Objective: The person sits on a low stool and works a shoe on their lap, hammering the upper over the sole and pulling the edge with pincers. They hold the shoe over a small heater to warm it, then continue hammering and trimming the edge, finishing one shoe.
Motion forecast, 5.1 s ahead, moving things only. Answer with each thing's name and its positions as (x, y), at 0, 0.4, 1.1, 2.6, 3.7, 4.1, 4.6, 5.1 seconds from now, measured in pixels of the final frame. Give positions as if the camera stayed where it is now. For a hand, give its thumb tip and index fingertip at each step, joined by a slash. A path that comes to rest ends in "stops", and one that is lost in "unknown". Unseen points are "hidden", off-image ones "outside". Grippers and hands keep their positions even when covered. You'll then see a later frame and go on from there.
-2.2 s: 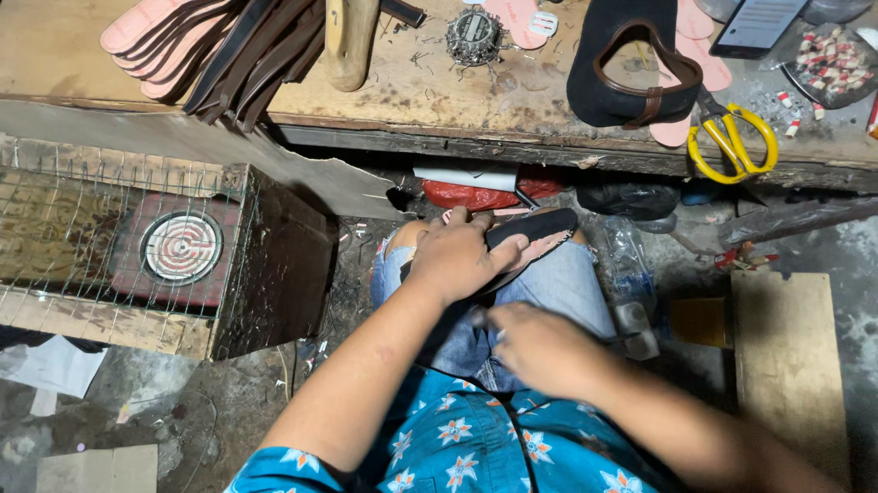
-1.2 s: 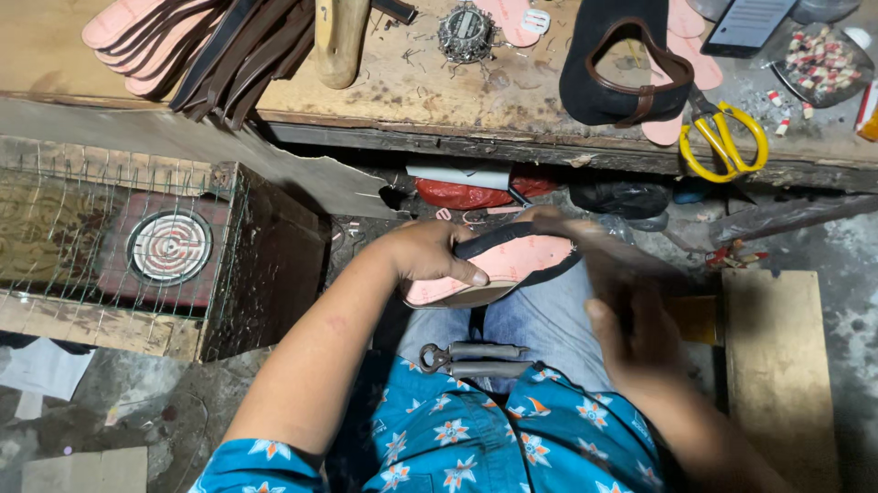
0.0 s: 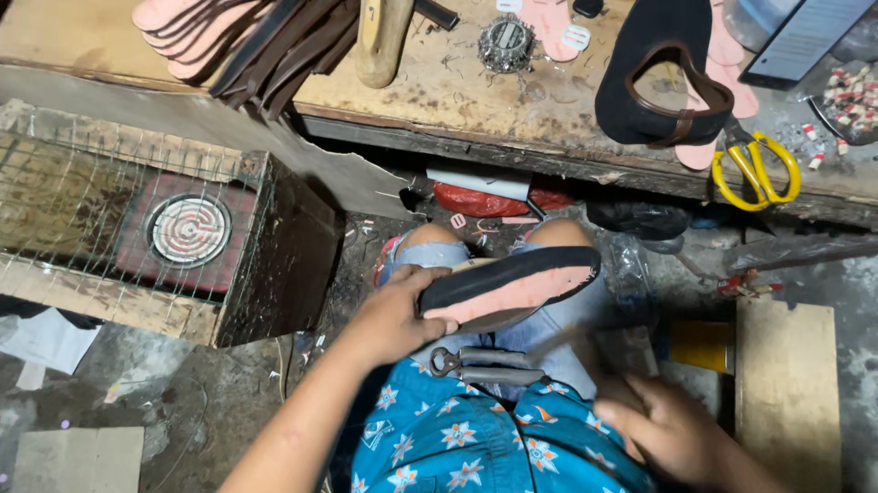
black shoe on wooden last with pink insole: (505, 289) (515, 280) (521, 251) (512, 259) (519, 249) (525, 246) (532, 239) (484, 256)
metal pincers with gray handles: (484, 366) (484, 366) (468, 381) (581, 298) (579, 269) (567, 269) (603, 395) (530, 338)
cobbler's hammer with wooden handle: (604, 377) (637, 410) stops
left hand: (453, 324)/(441, 274) (444, 310)/(464, 256) (505, 271)/(519, 220) (527, 284)/(540, 248) (528, 270)/(528, 223) (544, 239)/(532, 222) (540, 247)/(514, 233) (453, 298)/(448, 247)
right hand: (593, 405)/(601, 403) (582, 342)/(606, 281) (469, 403)/(463, 366) (585, 308)/(588, 280) (579, 289)/(575, 273) (588, 283)/(589, 278) (585, 415)/(601, 378) (527, 339)/(509, 314)

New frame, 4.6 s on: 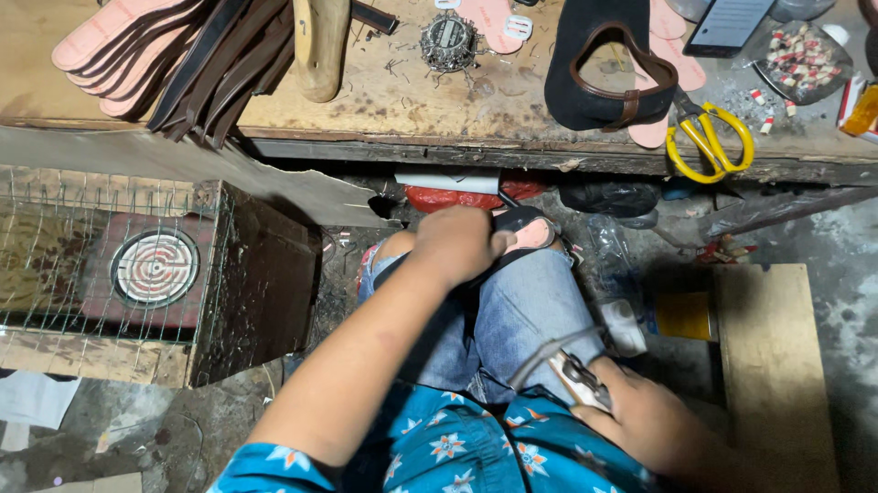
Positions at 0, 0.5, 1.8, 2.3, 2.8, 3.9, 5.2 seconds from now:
black shoe on wooden last with pink insole: (499, 240) (450, 264) (444, 267) (453, 257) (457, 253) (468, 246) (481, 239)
metal pincers with gray handles: (590, 388) (508, 343) (464, 302) (468, 291) (472, 293) (480, 274) (447, 384)
left hand: (508, 247)/(481, 235) (424, 311)/(412, 260) (428, 290)/(431, 259) (434, 286)/(437, 251) (443, 279)/(446, 244) (455, 265)/(449, 228) (478, 260)/(449, 232)
right hand: (573, 412)/(586, 370) (505, 343)/(485, 319) (469, 328)/(478, 305) (473, 320)/(484, 306) (486, 309)/(492, 295) (502, 289)/(506, 283) (464, 405)/(454, 364)

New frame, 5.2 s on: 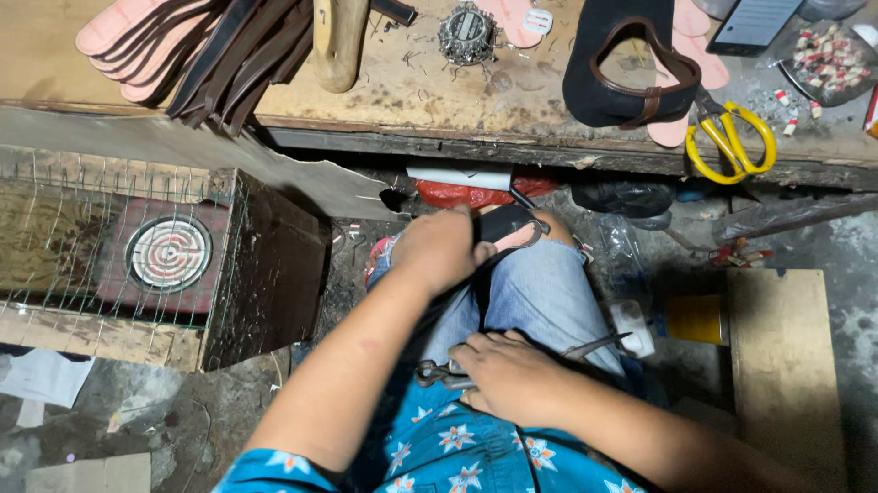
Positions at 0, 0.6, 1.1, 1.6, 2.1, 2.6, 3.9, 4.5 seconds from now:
black shoe on wooden last with pink insole: (491, 233) (479, 284) (478, 285) (465, 288) (479, 274) (454, 269) (478, 244) (491, 252)
cobbler's hammer with wooden handle: (593, 353) (650, 394) (563, 310) (526, 293) (465, 316) (515, 282) (591, 252) (592, 293)
left hand: (488, 253)/(460, 225) (442, 312)/(447, 282) (442, 311)/(448, 283) (442, 311)/(444, 280) (449, 311)/(450, 282) (415, 298)/(417, 260) (430, 280)/(440, 224) (471, 287)/(447, 244)
right hand: (469, 397)/(461, 356) (645, 424)/(657, 400) (550, 337)/(555, 294) (529, 330)/(535, 305) (482, 346)/(498, 321) (519, 312)/(517, 261) (591, 275)/(602, 221) (591, 329)/(609, 275)

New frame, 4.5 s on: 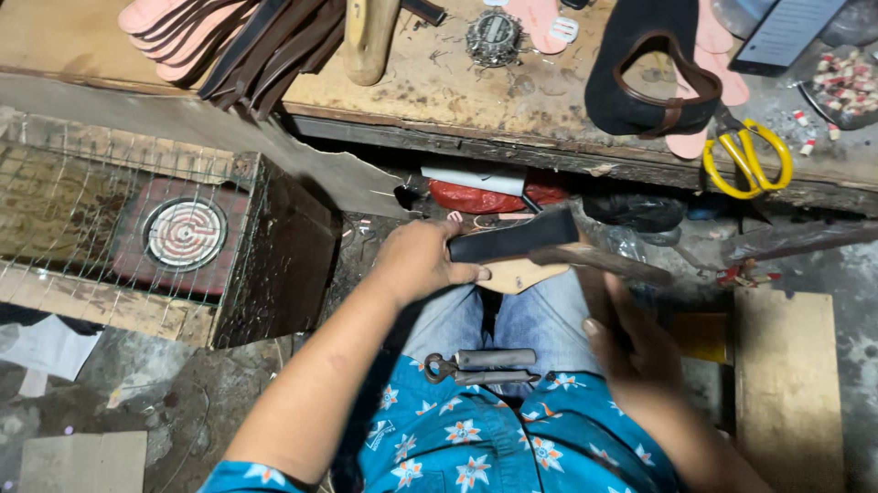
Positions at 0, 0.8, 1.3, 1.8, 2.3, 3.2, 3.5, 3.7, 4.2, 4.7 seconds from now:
black shoe on wooden last with pink insole: (501, 249) (437, 215) (425, 250) (467, 292) (498, 337) (440, 274) (441, 263) (455, 266) (459, 272) (459, 273)
cobbler's hammer with wooden handle: (598, 294) (608, 380) (617, 389) (627, 439) hidden hidden (605, 384) (617, 384) (611, 348) (618, 203)
left hand: (478, 282)/(457, 239) (412, 258)/(434, 217) (372, 241)/(427, 228) (430, 286)/(469, 260) (475, 344)/(507, 311) (363, 224)/(395, 225) (386, 211)/(390, 221) (373, 203)/(404, 218) (379, 222)/(409, 229) (367, 226)/(403, 235)
right hand: (594, 331)/(616, 279) (626, 398)/(617, 370) (617, 403)/(610, 370) (556, 376)/(563, 290) (481, 301)/(477, 238) (470, 284)/(472, 244) (591, 366)/(597, 343) (597, 374)/(605, 349) (537, 321)/(546, 295) (542, 293)/(550, 267)

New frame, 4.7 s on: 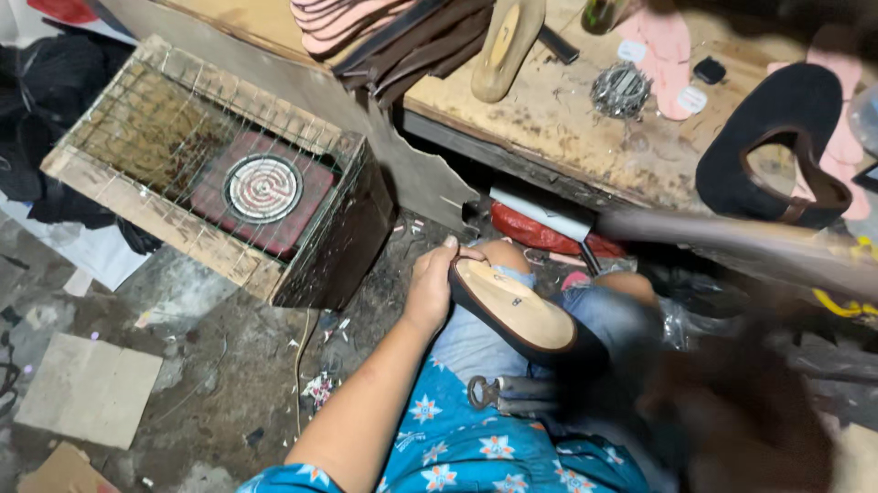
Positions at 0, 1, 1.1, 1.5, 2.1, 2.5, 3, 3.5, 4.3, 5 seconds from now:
black shoe on wooden last with pink insole: (524, 312) (537, 314) (529, 308) (542, 317) (566, 313) (586, 372) (608, 397) (562, 355) (557, 373) (509, 321)
cobbler's hammer with wooden handle: (734, 301) (631, 348) (579, 329) (823, 370) (644, 467) outside stops
left hand: (449, 242)/(478, 259) (474, 249)/(499, 259) (472, 247)/(492, 256) (479, 249)/(498, 262) (541, 282)/(544, 248) (572, 318)/(623, 345) (610, 359)/(632, 362) (533, 295)/(588, 304) (533, 301)/(569, 303) (520, 353)/(503, 256)
right hand: (621, 364)/(632, 338) (575, 371)/(594, 362) (575, 374)/(596, 371) (654, 398)/(671, 391) (645, 479)/(654, 468) (673, 379)/(643, 331) (705, 384)/(640, 303) (662, 336)/(659, 305) (627, 304)/(619, 296) (507, 418)/(506, 382)

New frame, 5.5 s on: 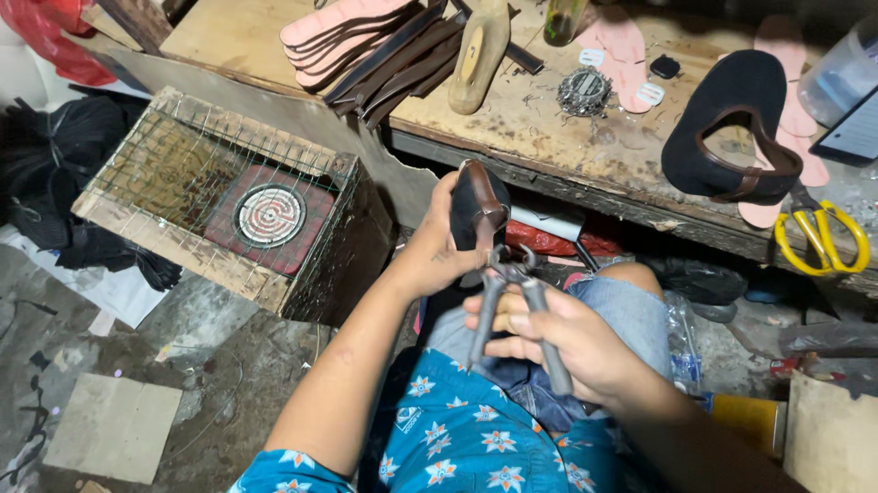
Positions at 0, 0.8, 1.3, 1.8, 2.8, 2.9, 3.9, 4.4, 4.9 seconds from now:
black shoe on wooden last with pink insole: (479, 208) (485, 217) (484, 199) (441, 203) (189, 312) (210, 298) (234, 214) stops
metal pincers with gray handles: (517, 315) (522, 305) (511, 272) (586, 159) (644, 276) stops
left hand: (492, 250)/(465, 173) (497, 272)/(473, 180) (488, 250)/(472, 164) (458, 245)/(454, 204) (238, 304)/(179, 322) (258, 299)/(198, 302) (203, 225)/(214, 228) (196, 231)/(209, 226) (195, 229)/(210, 221)
right hand: (519, 323)/(491, 289) (517, 289)/(485, 283) (492, 270)/(474, 266) (573, 142)/(561, 149) (636, 271)/(631, 261) (637, 273)/(635, 262) (645, 276)/(645, 267) stops

